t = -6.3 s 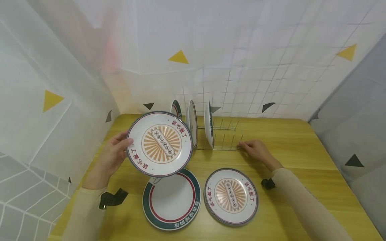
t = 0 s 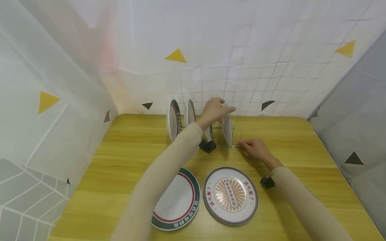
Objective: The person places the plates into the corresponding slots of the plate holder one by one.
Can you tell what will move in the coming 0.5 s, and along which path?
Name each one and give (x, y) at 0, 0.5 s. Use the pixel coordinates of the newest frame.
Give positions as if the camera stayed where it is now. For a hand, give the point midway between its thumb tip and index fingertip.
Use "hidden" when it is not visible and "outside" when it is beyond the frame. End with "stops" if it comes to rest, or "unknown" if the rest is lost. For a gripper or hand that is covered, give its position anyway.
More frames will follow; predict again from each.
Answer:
left hand: (233, 105) (228, 114)

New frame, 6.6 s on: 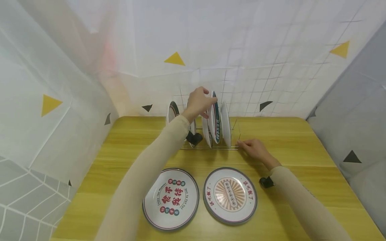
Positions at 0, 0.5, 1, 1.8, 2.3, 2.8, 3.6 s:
white plate with green and red rim: (215, 118) (218, 124) (218, 126) (218, 127) (218, 127) (217, 128) (215, 125)
left hand: (216, 96) (222, 102) (224, 111) (224, 111) (225, 110) (225, 113) (222, 128)

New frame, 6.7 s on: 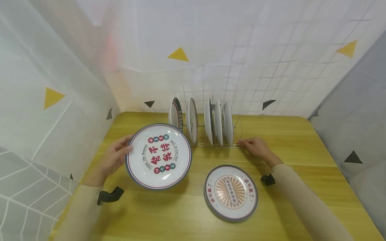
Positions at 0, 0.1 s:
white plate with large red characters: (159, 156) (156, 147)
left hand: (140, 142) (137, 133)

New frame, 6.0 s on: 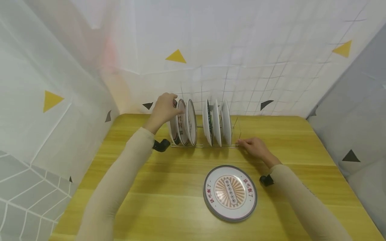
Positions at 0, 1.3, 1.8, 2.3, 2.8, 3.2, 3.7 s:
white plate with orange sunburst: (230, 192) (230, 192) (230, 192) (226, 192) (216, 185) (214, 184) (191, 148)
left hand: (185, 106) (211, 190) (212, 191) (211, 187) (204, 172) (200, 173) (176, 138)

